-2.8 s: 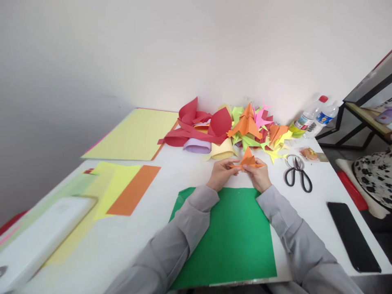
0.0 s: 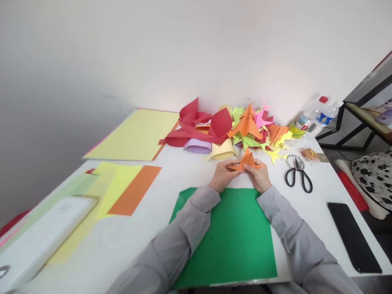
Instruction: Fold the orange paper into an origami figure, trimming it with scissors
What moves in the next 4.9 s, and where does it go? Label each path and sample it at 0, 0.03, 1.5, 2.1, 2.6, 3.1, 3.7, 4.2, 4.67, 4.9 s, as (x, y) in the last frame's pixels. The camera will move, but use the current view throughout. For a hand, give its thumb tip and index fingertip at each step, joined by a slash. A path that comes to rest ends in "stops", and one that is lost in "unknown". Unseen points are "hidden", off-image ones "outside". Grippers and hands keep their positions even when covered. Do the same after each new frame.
small orange origami figure: (246, 161) (246, 161) (248, 160) (248, 161) (244, 162) (235, 173) (239, 170) stops
left hand: (245, 171)/(242, 163) (245, 171)/(242, 164) (241, 167)/(241, 167) (245, 172)/(242, 167) (241, 167)/(240, 163) (240, 169)/(239, 168) (238, 163)/(238, 164) (238, 163)/(236, 164) (234, 158)/(237, 164) (232, 157)/(238, 164)
right hand: (244, 165)/(247, 163) (245, 164)/(247, 164) (244, 165)/(248, 162) (245, 165)/(248, 163) (242, 166)/(245, 168) (236, 176)/(238, 174) (243, 166)/(241, 169) (247, 162)/(244, 168) stops

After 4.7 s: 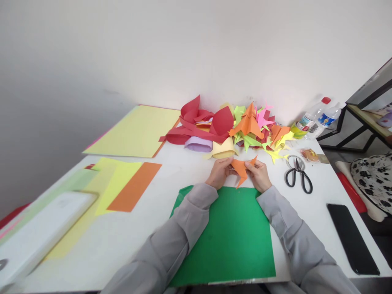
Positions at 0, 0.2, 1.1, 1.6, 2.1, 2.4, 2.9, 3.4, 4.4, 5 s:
small orange origami figure: (241, 168) (241, 168) (237, 166) (237, 163) (236, 161) (236, 160) (236, 161) (236, 161) (237, 167) (238, 169)
left hand: (235, 157)/(238, 163) (233, 155)/(239, 163) (239, 161)/(237, 170) (242, 164)/(239, 170) (241, 163)/(238, 170) (241, 163)/(238, 168) (241, 165)/(239, 167) (240, 166)/(237, 169) (243, 168)/(240, 171) (245, 170)/(242, 175)
right hand: (246, 163)/(245, 165) (246, 163)/(245, 165) (240, 166)/(243, 173) (243, 164)/(243, 173) (239, 167)/(240, 176) (237, 171)/(239, 176) (240, 168)/(240, 175) (241, 166)/(241, 176) (244, 164)/(246, 170) (245, 164)/(248, 169)

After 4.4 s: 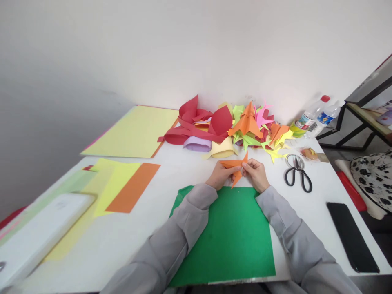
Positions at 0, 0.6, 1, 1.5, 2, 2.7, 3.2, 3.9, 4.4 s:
small orange origami figure: (236, 167) (237, 169) (236, 169) (237, 170) (239, 165) (241, 162) (242, 163) (247, 158) (248, 157)
right hand: (243, 164)/(245, 169) (244, 163)/(247, 169) (242, 164)/(245, 171) (242, 164)/(244, 170) (246, 161)/(247, 166) (245, 162)/(246, 169) (241, 167)/(246, 165) (247, 161)/(250, 162) (248, 161)/(251, 161)

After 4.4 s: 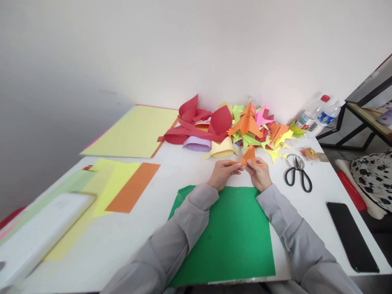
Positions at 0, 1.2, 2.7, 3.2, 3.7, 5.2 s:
small orange origami figure: (248, 157) (247, 157) (236, 167) (236, 168) (233, 167) (247, 158)
left hand: (242, 164)/(241, 166) (230, 154)/(237, 161) (236, 158)/(237, 162) (232, 155)/(233, 160) (227, 154)/(230, 158) (245, 166)/(244, 165)
right hand: (248, 161)/(252, 161) (248, 160)/(251, 160) (242, 165)/(243, 166) (245, 162)/(244, 167) (248, 158)/(244, 163) (251, 162)/(252, 162)

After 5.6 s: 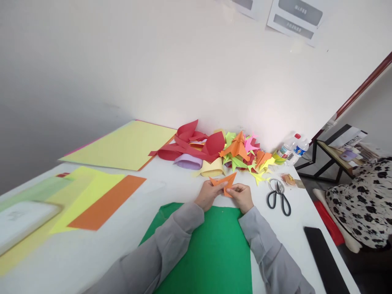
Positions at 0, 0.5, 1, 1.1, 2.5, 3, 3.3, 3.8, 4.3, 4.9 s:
small orange origami figure: (227, 184) (229, 191) (232, 191) (231, 191) (230, 190) (230, 188) (227, 181) (228, 181) (226, 178) (226, 178)
left hand: (228, 182)/(228, 183) (232, 191)/(229, 192) (234, 192)/(232, 191) (234, 193)/(232, 192) (233, 189)/(229, 195) (233, 193)/(228, 196) (230, 185)/(226, 188) (230, 186)/(227, 186) (228, 183)/(226, 184) (227, 182)/(227, 181)
right hand: (227, 190)/(229, 190) (236, 180)/(235, 186) (232, 185)/(233, 186) (231, 186)/(232, 188) (237, 180)/(235, 183) (240, 178)/(236, 180) (229, 187)/(228, 186) (230, 186)/(230, 187) (228, 187)/(229, 183) (228, 187)/(232, 175)

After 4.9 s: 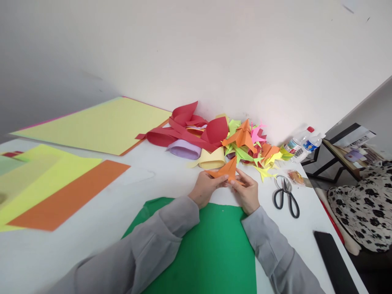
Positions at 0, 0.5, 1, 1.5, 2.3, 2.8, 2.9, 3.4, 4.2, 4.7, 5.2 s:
small orange origami figure: (228, 171) (229, 170) (231, 177) (232, 184) (234, 183) stops
left hand: (230, 176)/(229, 175) (232, 177)/(231, 175) (234, 180)/(230, 185) (235, 186)/(230, 190) (234, 180)/(230, 182) (230, 173)/(226, 178) (229, 171)/(226, 177) (226, 168)/(223, 174) (223, 167)/(220, 172) (229, 173)/(227, 174) (236, 184)/(233, 185)
right hand: (231, 182)/(235, 168) (231, 181)/(236, 166) (234, 179)/(231, 178) (243, 174)/(241, 175) stops

